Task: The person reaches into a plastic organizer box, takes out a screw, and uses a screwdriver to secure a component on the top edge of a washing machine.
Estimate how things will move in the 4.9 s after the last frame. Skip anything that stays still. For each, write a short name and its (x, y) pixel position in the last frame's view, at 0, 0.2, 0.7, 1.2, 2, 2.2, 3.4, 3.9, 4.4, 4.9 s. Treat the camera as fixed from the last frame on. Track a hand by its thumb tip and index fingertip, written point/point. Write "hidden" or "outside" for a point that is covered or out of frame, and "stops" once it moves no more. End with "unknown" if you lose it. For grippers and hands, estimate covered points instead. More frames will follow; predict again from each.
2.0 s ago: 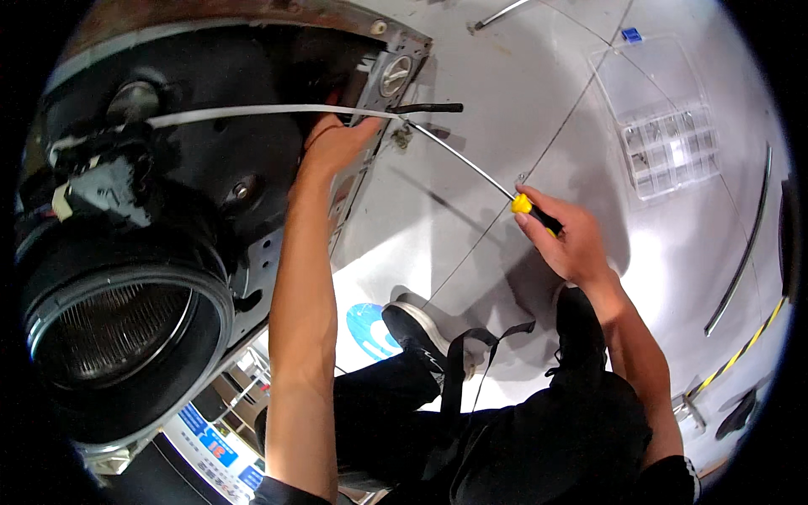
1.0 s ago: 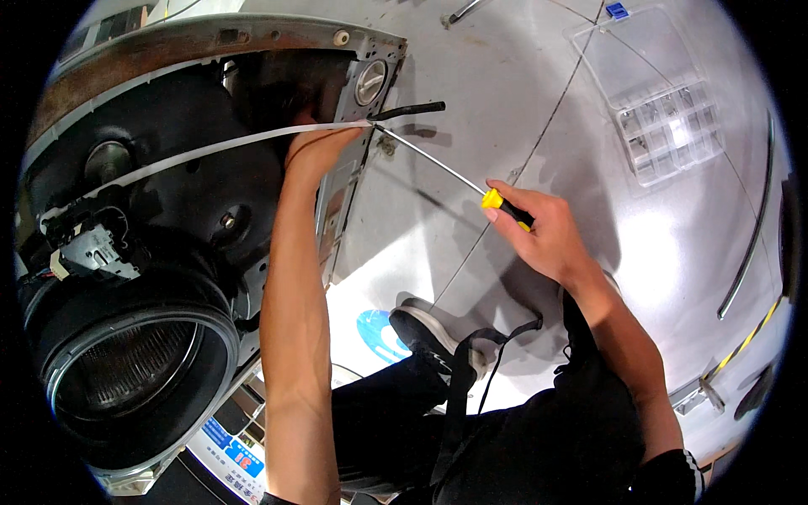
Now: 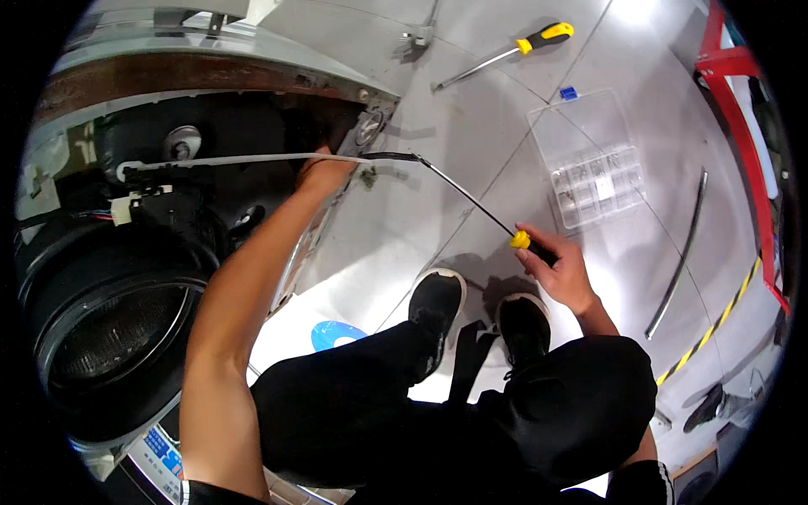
yellow and black screwdriver: (495, 218) (497, 234) (541, 308) (539, 305) (523, 308) (522, 306) (523, 303) (525, 302) (502, 312) (505, 317)
small metal screw: (418, 158) (433, 175) (496, 241) (492, 245) (487, 250) (485, 249) (487, 245) (492, 240) (459, 265) (462, 275)
left hand: (354, 168)/(328, 159) (346, 164)/(326, 163) (351, 161)/(318, 151) (363, 163)/(337, 155) (366, 149)/(335, 143) (363, 142)/(317, 153) (358, 142)/(322, 159) (348, 156)/(311, 149) (455, 266)/(459, 248) (460, 275)/(463, 275)
right hand: (519, 257)/(516, 232) (525, 273)/(527, 248) (555, 349)/(560, 323) (547, 339)/(549, 319) (537, 340)/(534, 326) (536, 338)/(532, 325) (536, 337)/(533, 322) (536, 332)/(532, 317) (522, 344)/(518, 325) (521, 345)/(521, 324)

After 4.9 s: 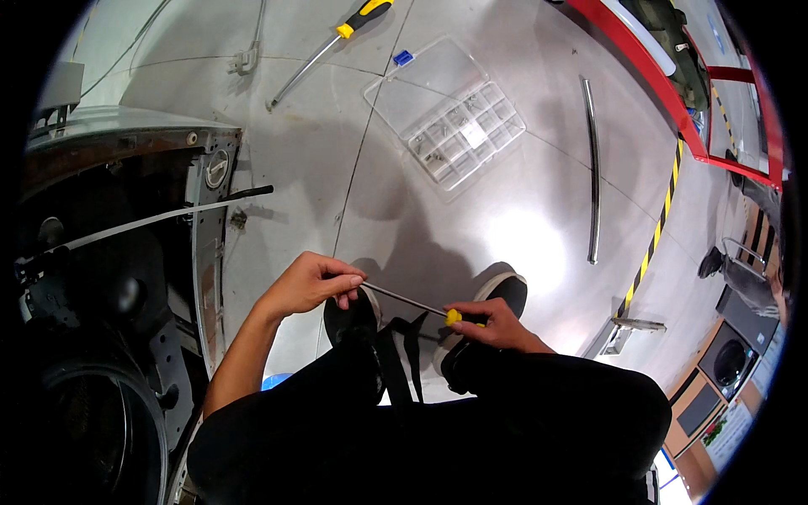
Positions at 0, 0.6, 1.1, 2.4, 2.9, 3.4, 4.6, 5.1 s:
yellow and black screwdriver: (427, 307) (446, 289) (461, 270) (464, 266) (463, 268) (461, 269) (452, 270) (452, 270)
small metal screw: (360, 280) (336, 222) (336, 222) hidden hidden hidden hidden hidden
left hand: (357, 281)/(362, 281) (322, 241)/(326, 235) (331, 235)/(328, 228) (341, 225)/(320, 221) (340, 225)/(320, 214) (344, 229)/(330, 217) (337, 229)/(330, 220) (335, 227)/(329, 218)
right hand: (457, 328)/(447, 307) (471, 316)/(467, 297) (477, 301)/(473, 283) (480, 297)/(477, 284) (478, 297)/(474, 282) (477, 298)/(474, 283) (471, 299)/(467, 284) (470, 299)/(466, 283)

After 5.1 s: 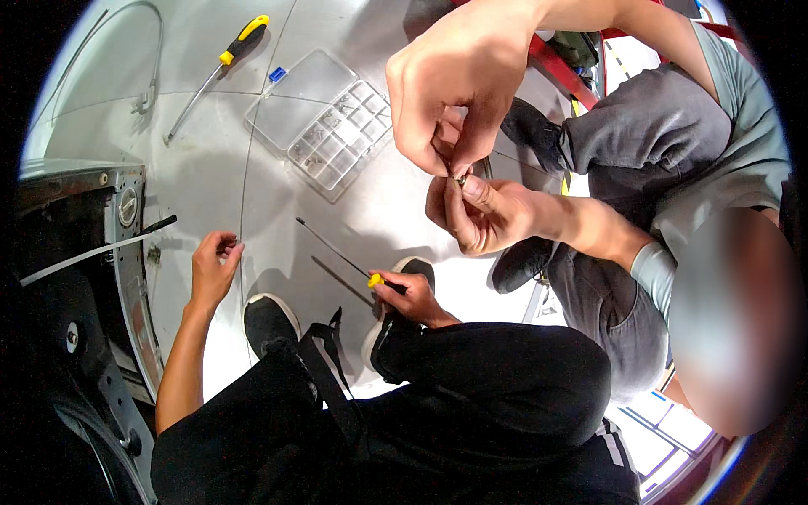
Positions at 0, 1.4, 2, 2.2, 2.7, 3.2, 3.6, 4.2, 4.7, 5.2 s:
left hand: (239, 246)/(232, 238) (237, 246)/(232, 237) (242, 247)/(235, 239) (243, 248)/(236, 239) (275, 273)/(269, 258) (293, 315)/(286, 304) stops

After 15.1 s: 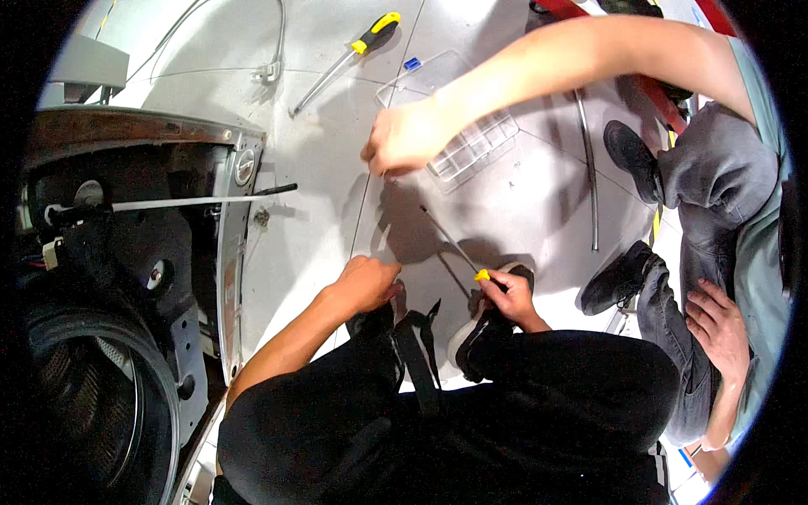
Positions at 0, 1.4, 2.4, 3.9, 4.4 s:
small metal screw with washer: hidden hidden (401, 159) hidden (359, 182)
left hand: (395, 292)/(391, 276) (374, 240)/(371, 230) (396, 182)/(396, 170) (384, 179)/(383, 174) (366, 193)/(373, 187)

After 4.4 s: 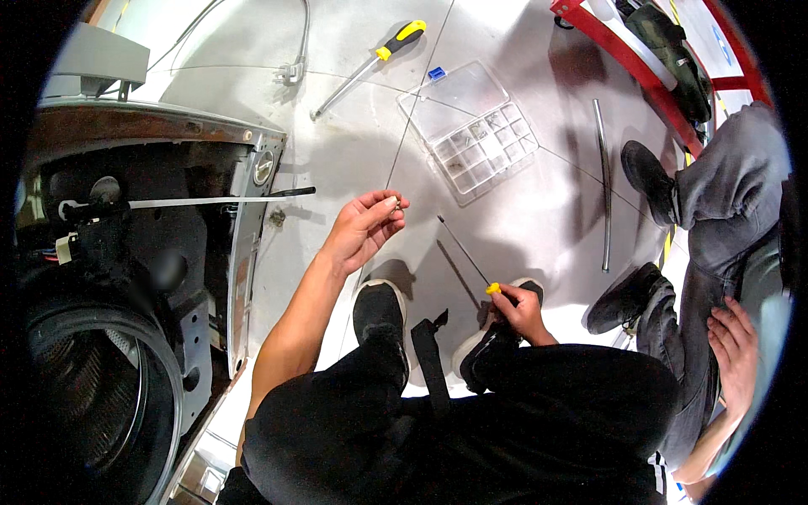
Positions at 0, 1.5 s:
yellow and black screwdriver: (478, 270) (435, 243)
small metal screw with washer: (398, 205) (360, 183)
left hand: (389, 200)/(396, 195) (344, 184)/(357, 182)
right hand: (494, 297)/(493, 288) (457, 265)/(456, 273)

